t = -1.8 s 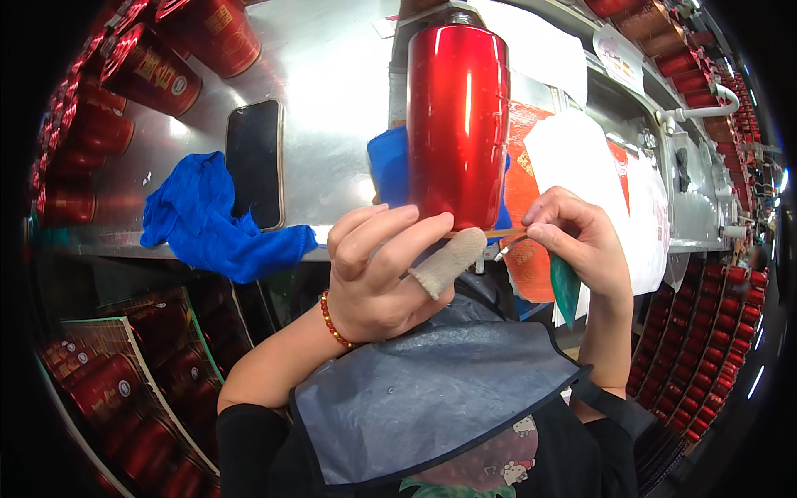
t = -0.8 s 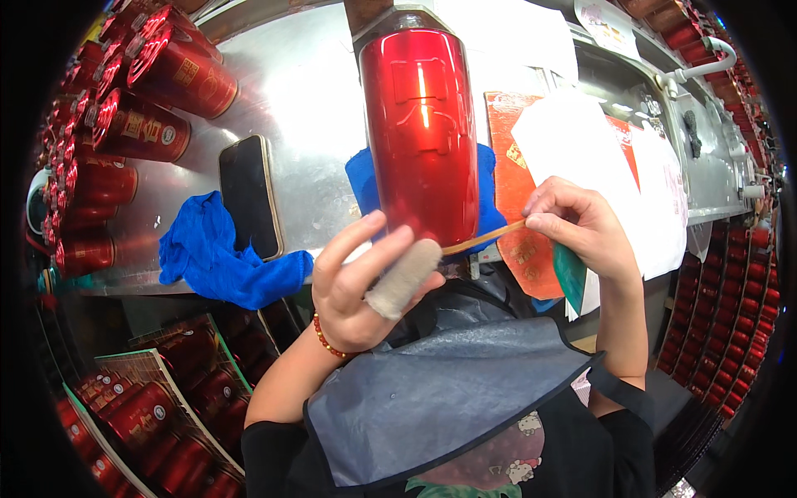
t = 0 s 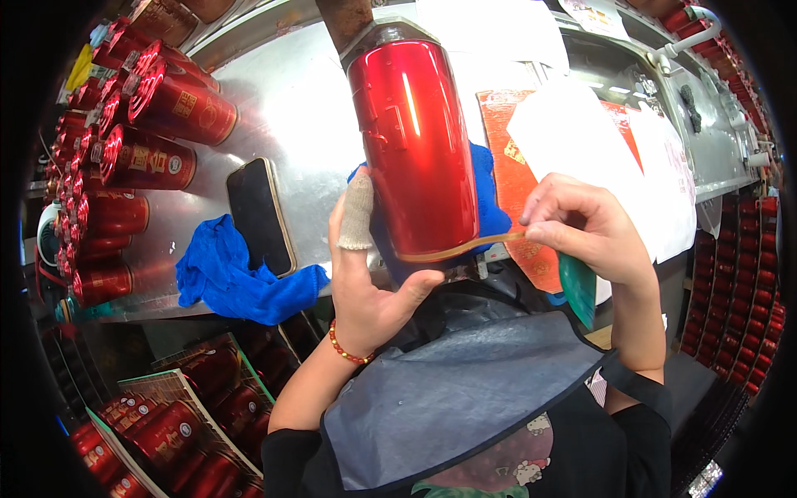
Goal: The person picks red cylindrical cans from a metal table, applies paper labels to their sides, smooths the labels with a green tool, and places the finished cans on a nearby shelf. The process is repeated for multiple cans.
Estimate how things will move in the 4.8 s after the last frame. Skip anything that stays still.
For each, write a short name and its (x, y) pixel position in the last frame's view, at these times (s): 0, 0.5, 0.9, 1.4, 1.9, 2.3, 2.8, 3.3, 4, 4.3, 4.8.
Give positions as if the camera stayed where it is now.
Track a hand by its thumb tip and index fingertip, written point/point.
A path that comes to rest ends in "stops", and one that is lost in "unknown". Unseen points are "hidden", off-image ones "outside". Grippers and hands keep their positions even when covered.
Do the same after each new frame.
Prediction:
thin gold strip: (458, 250) (469, 249) (466, 248) (482, 237) (446, 254) (475, 241) (442, 255) (441, 255) (435, 256) (441, 252) (434, 254)
green squeegee: (578, 286) (585, 291) (565, 282) (555, 278) (540, 282) (543, 282) (542, 288) (539, 288) (540, 285) (527, 288) (540, 189)
left hand: (436, 262)/(364, 177) (430, 250)/(369, 174) (425, 255)/(358, 179) (438, 268)/(460, 249) (453, 248)/(406, 187) (439, 268)/(457, 252) (458, 255)/(399, 177) (458, 251)/(402, 166) (438, 253)/(373, 168) (435, 260)/(353, 163) (405, 283)/(369, 224)
right hand: (529, 238)/(538, 239) (540, 239)/(548, 240) (521, 229)/(525, 232) (509, 228)/(512, 233) (490, 232)/(496, 236) (491, 233)/(497, 237) (486, 242)/(492, 244) (485, 241)/(495, 243) (484, 235)/(494, 237) (473, 234)/(481, 223) (475, 135)/(468, 131)

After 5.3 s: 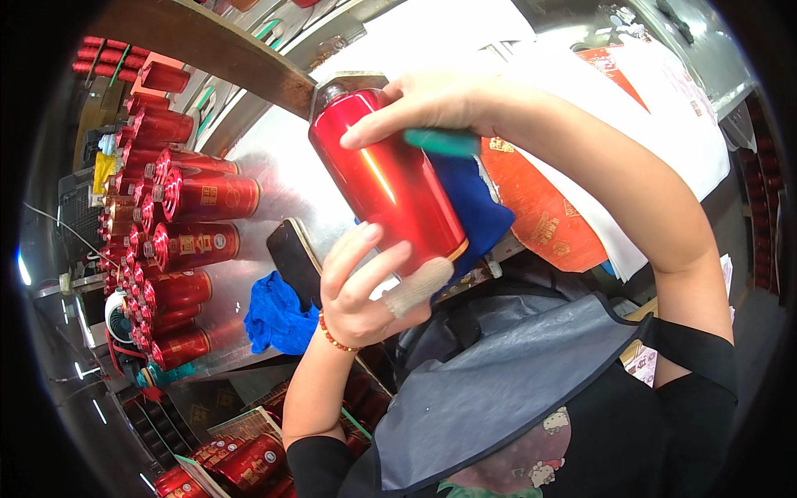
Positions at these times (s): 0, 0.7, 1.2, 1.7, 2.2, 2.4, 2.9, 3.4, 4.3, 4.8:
shiny red bottle: (387, 178) (389, 179) (400, 171) (407, 166) (410, 164) (406, 167) (395, 176) (387, 167) (371, 193) (375, 187)
green squeegee: (442, 142) (459, 114) (473, 123) (477, 116) (484, 110) (481, 109) (460, 106) (515, 111) (699, 96) (693, 91)
left hand: (417, 280)/(437, 270) (405, 287)/(409, 274) (418, 264)/(381, 218) (427, 261)/(386, 212) (416, 269)/(390, 221) (429, 294)/(409, 261) (442, 286)/(430, 269) (438, 264)/(446, 238) (408, 285)/(387, 273) (433, 272)/(454, 262)
right hand: (351, 144)/(373, 128) (363, 121)/(387, 116) (390, 105)/(410, 121) (401, 91)/(421, 109) (409, 80)/(423, 105) (408, 84)/(419, 109) (360, 125)/(388, 107) (414, 82)/(435, 71) (675, 79)/(674, 71) (678, 70)/(685, 72)

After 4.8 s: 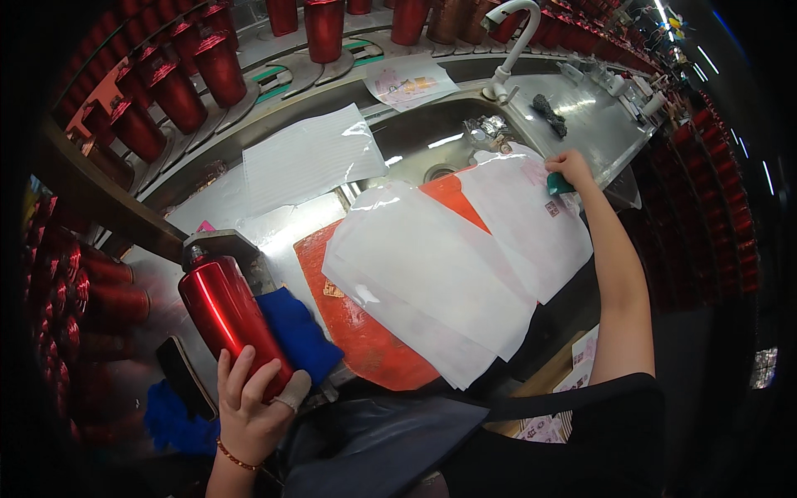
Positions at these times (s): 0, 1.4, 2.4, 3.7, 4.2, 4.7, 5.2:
thin gold strip: hidden (274, 403) (281, 399) (284, 396) stops
green squeegee: (559, 183) (361, 307) (300, 350) (344, 384) (341, 373) (347, 367) (344, 365)
clear decal with gold square seal: (545, 193) (287, 270) (249, 350) (256, 330) (258, 323) (259, 330) (256, 331)
left hand: (284, 393)/(297, 388) (296, 388)/(221, 317) (272, 376)/(206, 307) (231, 306)/(219, 278) (229, 308)/(219, 284) (237, 345)/(217, 298) (230, 341)/(220, 301)
right hand: (544, 166)/(552, 166) (307, 268)/(288, 259) (252, 322)/(241, 314) (284, 375)/(272, 283) (274, 350)/(273, 282) (284, 351)/(275, 293) (280, 352)/(269, 292)

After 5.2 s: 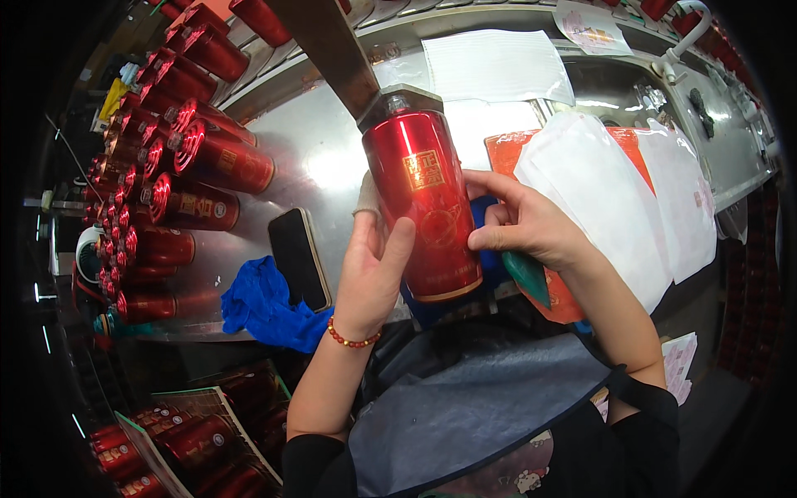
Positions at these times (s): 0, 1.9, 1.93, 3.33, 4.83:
thin gold strip: (450, 294) (448, 292) (448, 293) (451, 291) (428, 293)
green squeegee: (527, 275) (523, 273) (523, 274) (515, 220) (477, 281)
left hand: (409, 215)/(391, 174) (424, 180)/(397, 149) (423, 179)/(397, 149) (440, 253)/(382, 177) (459, 298)/(372, 181)
right hand: (466, 242)/(454, 178) (463, 236)/(454, 181) (464, 237)/(454, 181) (482, 159)/(460, 148) (507, 275)/(482, 267)

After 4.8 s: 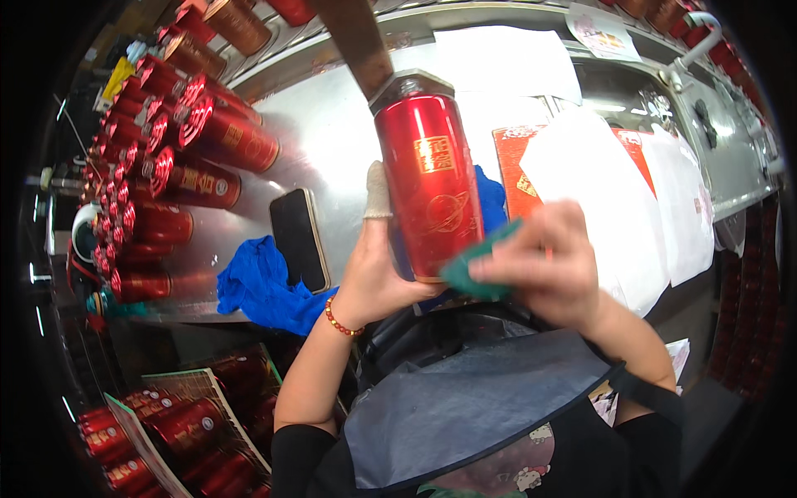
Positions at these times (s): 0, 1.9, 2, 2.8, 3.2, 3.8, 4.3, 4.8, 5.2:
shiny red bottle: (431, 184) (449, 192) (452, 189) (426, 202) (438, 189) (434, 178) (405, 153) stops
thin gold strip: (428, 279) (489, 278) (492, 275) (467, 287) (475, 278) hidden hidden hidden hidden
green squeegee: (479, 266) (685, 127) (688, 130) (653, 114) (665, 98) (644, 165) (600, 238) (599, 282) (600, 314)
clear decal with large gold characters and round emblem: hidden hidden hidden hidden (639, 84) (592, 99) (538, 173) (536, 205) (529, 214)
left hand: (459, 285)/(377, 164) (476, 280)/(414, 198) (476, 279)/(421, 199) (454, 289)/(439, 227) (468, 277)/(449, 216) (506, 284)/(487, 198) (522, 175)/(501, 89) (526, 185)/(515, 94) (500, 178)/(496, 119)
right hand: (509, 263)/(485, 251) (685, 98)/(676, 110) (682, 99)/(678, 114) (656, 102)/(660, 96) (659, 67)/(661, 68) (615, 92)/(608, 79) (567, 159)/(549, 140) (550, 236)/(542, 210) (546, 263)/(556, 247)

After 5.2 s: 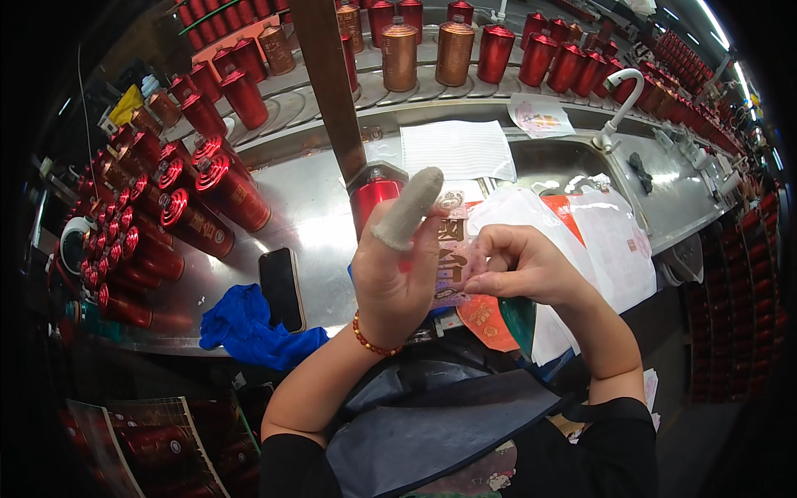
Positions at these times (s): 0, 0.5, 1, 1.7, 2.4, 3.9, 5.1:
shiny red bottle: (376, 208) (376, 208) (376, 208) (379, 238) (372, 219) (386, 239) (390, 243)
thin gold strip: hidden hidden hidden (384, 296) (381, 273) (394, 294) (402, 304)
green squeegee: (519, 321) (522, 315) (527, 301) (540, 284) (486, 302) (437, 230) (446, 259)
clear decal with large gold characters and round emblem: (452, 251) (434, 243) (436, 242) (489, 247) (423, 289) (398, 246) (394, 248)
left hand: (431, 229)/(426, 191) (415, 232)/(403, 186) (425, 245)/(421, 198) (409, 239)/(342, 189) (337, 220)/(342, 199) (374, 218)/(355, 197) (373, 186)/(369, 184)
right hand: (470, 287)/(477, 276) (471, 296)/(455, 272) (477, 287)/(467, 265) (529, 246)/(521, 230) (453, 272)/(449, 263) (399, 190)/(392, 178) (404, 220)/(403, 193)

